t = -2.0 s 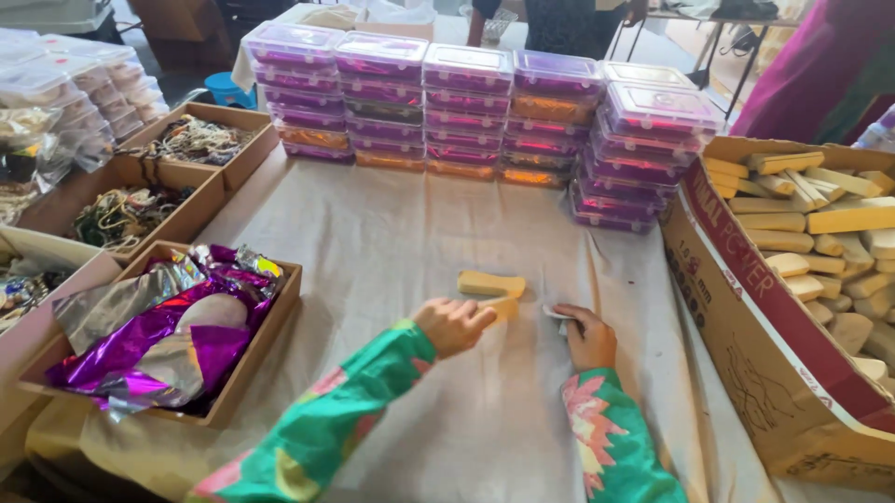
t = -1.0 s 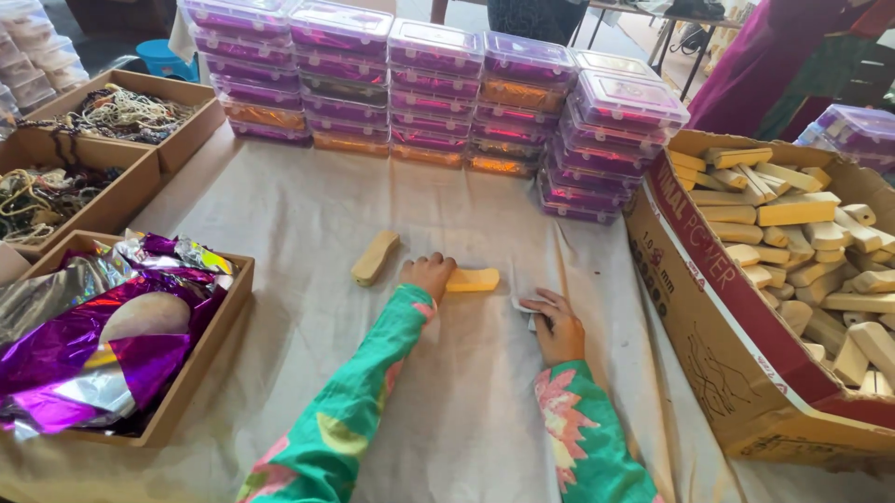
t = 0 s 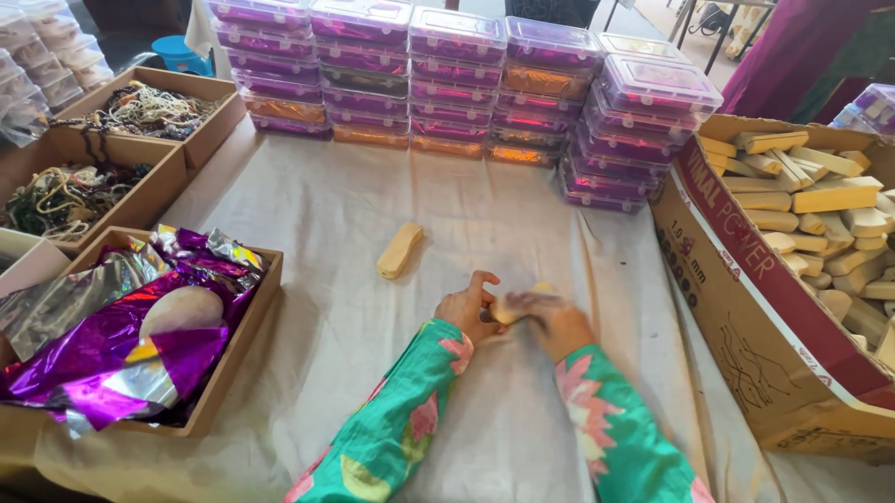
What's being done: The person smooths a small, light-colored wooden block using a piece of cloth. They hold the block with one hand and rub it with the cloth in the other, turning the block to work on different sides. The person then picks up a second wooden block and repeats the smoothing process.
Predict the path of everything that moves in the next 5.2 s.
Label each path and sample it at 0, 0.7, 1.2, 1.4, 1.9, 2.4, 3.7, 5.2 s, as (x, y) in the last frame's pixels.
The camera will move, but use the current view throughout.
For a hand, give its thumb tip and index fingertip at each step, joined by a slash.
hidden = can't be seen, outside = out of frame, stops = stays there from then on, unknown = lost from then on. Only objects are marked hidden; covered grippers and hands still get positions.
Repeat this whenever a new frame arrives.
small whitish cloth: (513, 305) (520, 295) (526, 294) (511, 302) (526, 296) (541, 292) (529, 287) (539, 288)
left hand: (504, 330)/(492, 283) (502, 328)/(492, 280) (507, 329)/(496, 282) (503, 329)/(494, 274) (506, 329)/(494, 301) (506, 332)/(492, 304) (515, 316)/(497, 267) (508, 314)/(492, 255)
right hand: (533, 319)/(514, 305) (531, 315)/(517, 298) (535, 316)/(522, 297) (517, 326)/(506, 311) (534, 317)/(519, 299) (544, 309)/(529, 294) (538, 307)/(524, 286) (536, 310)/(520, 290)

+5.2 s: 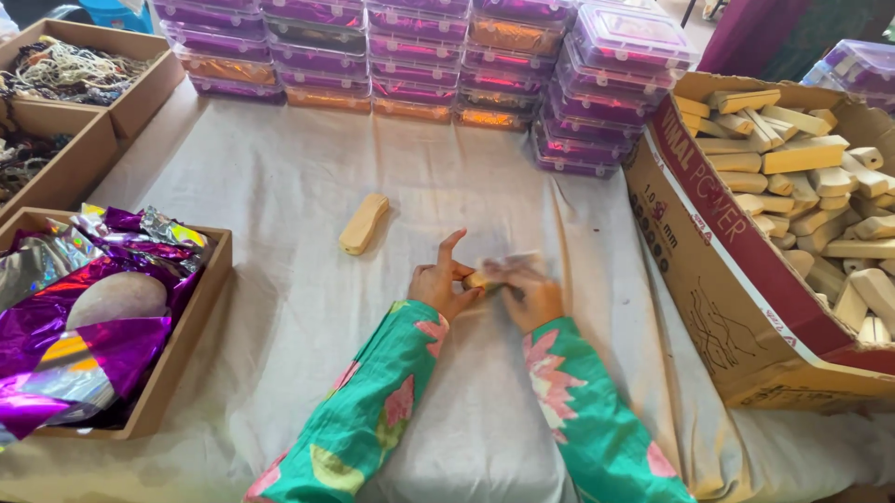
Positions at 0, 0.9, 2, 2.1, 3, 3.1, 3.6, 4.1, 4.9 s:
small whitish cloth: (510, 265) (508, 264) (478, 273) (512, 259) (517, 257) (505, 257) (506, 265) (486, 267) (506, 257)
left hand: (480, 293)/(462, 232) (476, 294)/(467, 238) (475, 291)/(468, 245) (477, 290)/(470, 247) (465, 284)/(472, 247) (466, 287)/(472, 251) stops
right hand: (508, 288)/(491, 269) (509, 283)/(498, 268) (495, 292)/(481, 281) (518, 274)/(511, 260) (533, 272)/(519, 256) (525, 275)/(510, 258) (514, 287)/(501, 274) (499, 284)/(487, 272) (521, 277)/(503, 257)

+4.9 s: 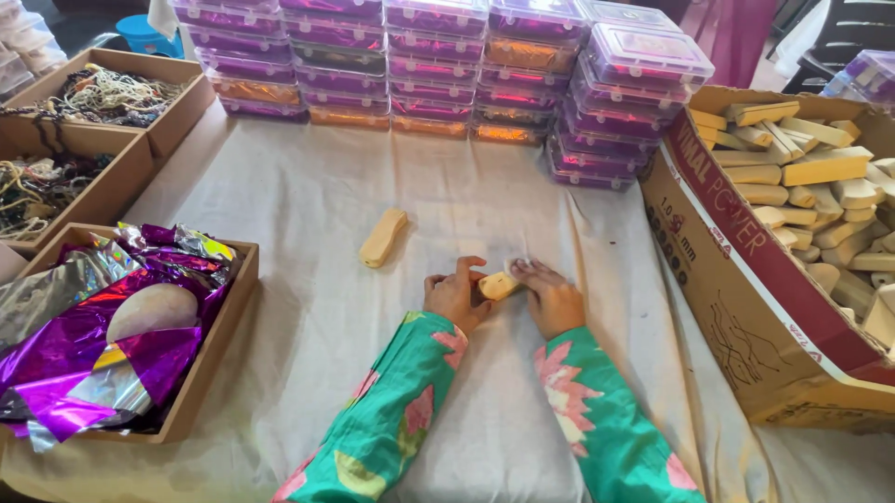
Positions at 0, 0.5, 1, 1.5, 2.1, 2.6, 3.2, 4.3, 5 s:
small whitish cloth: (519, 267) (523, 270) (500, 283) (494, 285) (509, 283) (506, 285) (499, 286) (522, 273) (531, 271)
left hand: (488, 306)/(480, 264) (492, 303)/(481, 265) (492, 307)/(478, 263) (491, 307)/(480, 262) (497, 311)/(484, 285) (498, 309)/(480, 286) (489, 304)/(477, 284) (498, 310)/(483, 286) (499, 309)/(484, 286)
right hand: (534, 286)/(516, 267) (532, 290)/(515, 266) (509, 304)/(496, 291) (505, 305)/(491, 292) (513, 302)/(502, 286) (514, 304)/(502, 288) (501, 308)/(485, 290) (524, 293)/(513, 280) (536, 287)/(523, 272)

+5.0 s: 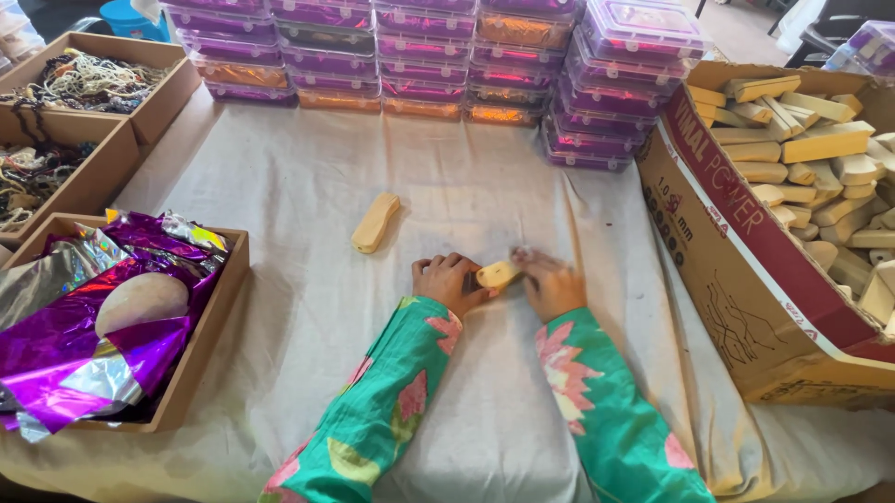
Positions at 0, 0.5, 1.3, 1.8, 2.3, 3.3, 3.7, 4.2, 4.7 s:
small whitish cloth: (526, 257) (526, 257) (508, 261) (499, 260) (493, 264) (500, 266) (521, 255) (511, 259) (524, 254)
left hand: (494, 296)/(478, 273) (493, 297)/(479, 273) (476, 287)/(471, 243) (478, 281)/(460, 231) (477, 278)/(454, 227) (471, 277)/(458, 230) (484, 285)/(462, 230) stops
right hand: (531, 274)/(518, 258) (529, 277)/(516, 258) (510, 279)/(489, 261) (497, 286)/(475, 265) (492, 294)/(475, 282) (488, 291)/(471, 275) (524, 272)/(507, 254) (517, 280)/(499, 260) (524, 273)/(507, 252)

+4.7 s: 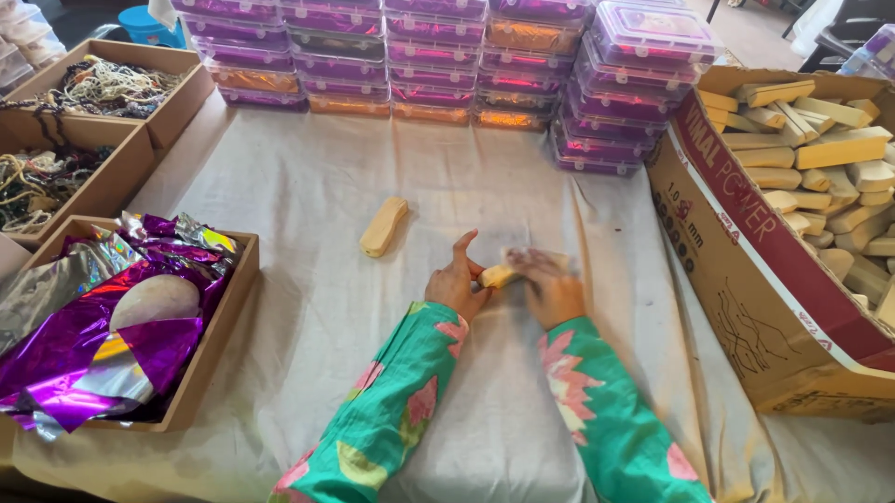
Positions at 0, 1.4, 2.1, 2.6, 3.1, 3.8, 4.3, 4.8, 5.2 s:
small whitish cloth: (531, 260) (526, 261) (534, 255) (525, 251) (527, 250) (487, 273) (499, 282) (502, 281) (522, 272)
left hand: (490, 291)/(472, 234) (492, 293)/(473, 236) (493, 291)/(477, 234) (490, 292)/(475, 235) (491, 293)/(476, 235) (498, 297)/(482, 268) (490, 304)/(488, 278) (495, 300)/(487, 279) (498, 297)/(487, 272)
right hand: (531, 279)/(514, 258) (524, 283)/(506, 269) (543, 273)/(525, 252) (544, 272)/(526, 252) (545, 268)/(529, 249) (508, 291)/(492, 274) (508, 300)/(491, 287) (509, 296)/(499, 288) (528, 285)/(518, 277)

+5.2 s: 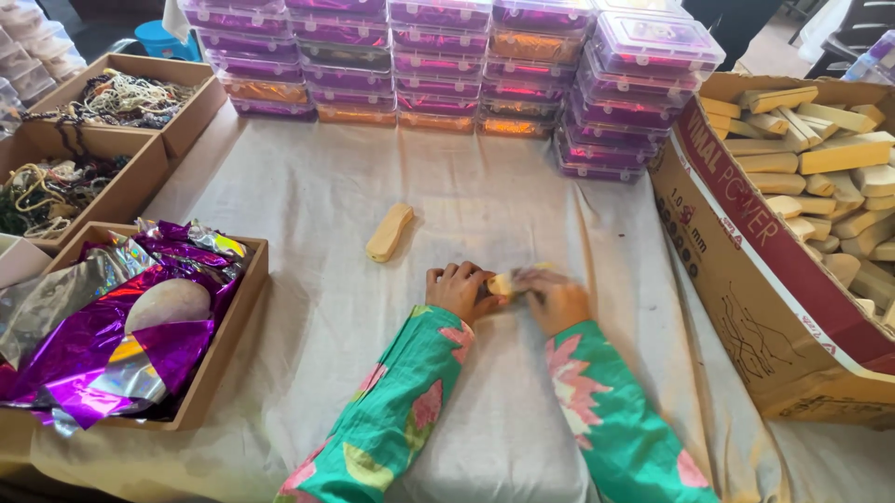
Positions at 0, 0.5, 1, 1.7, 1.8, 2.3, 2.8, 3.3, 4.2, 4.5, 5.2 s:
light wooden block: (517, 279) (520, 279) (517, 275) (499, 280) (512, 277) (519, 280) (520, 281) (521, 279) (522, 279) (516, 284) (514, 283)
small whitish cloth: (526, 277) (520, 280) (548, 262) (530, 266) (514, 278) (498, 283) (490, 289) (493, 287) (511, 281) (529, 273) (530, 271)
left hand: (501, 301)/(491, 277) (503, 303)/(491, 278) (489, 299)/(489, 268) (489, 295)/(482, 253) (502, 299)/(493, 254) (497, 308)/(491, 252) (492, 307)/(485, 249) (493, 306)/(486, 246) (503, 308)/(489, 249) (504, 307)/(493, 276) (502, 303)/(490, 279)
right hand: (531, 289)/(521, 282) (529, 292)/(521, 280) (559, 272)/(551, 257) (543, 280)/(533, 266) (530, 285)/(517, 270) (507, 299)/(499, 291) (507, 303)/(499, 293) (508, 299)/(500, 294) (522, 295)/(515, 284) (533, 284)/(525, 276) (540, 283)/(527, 271)

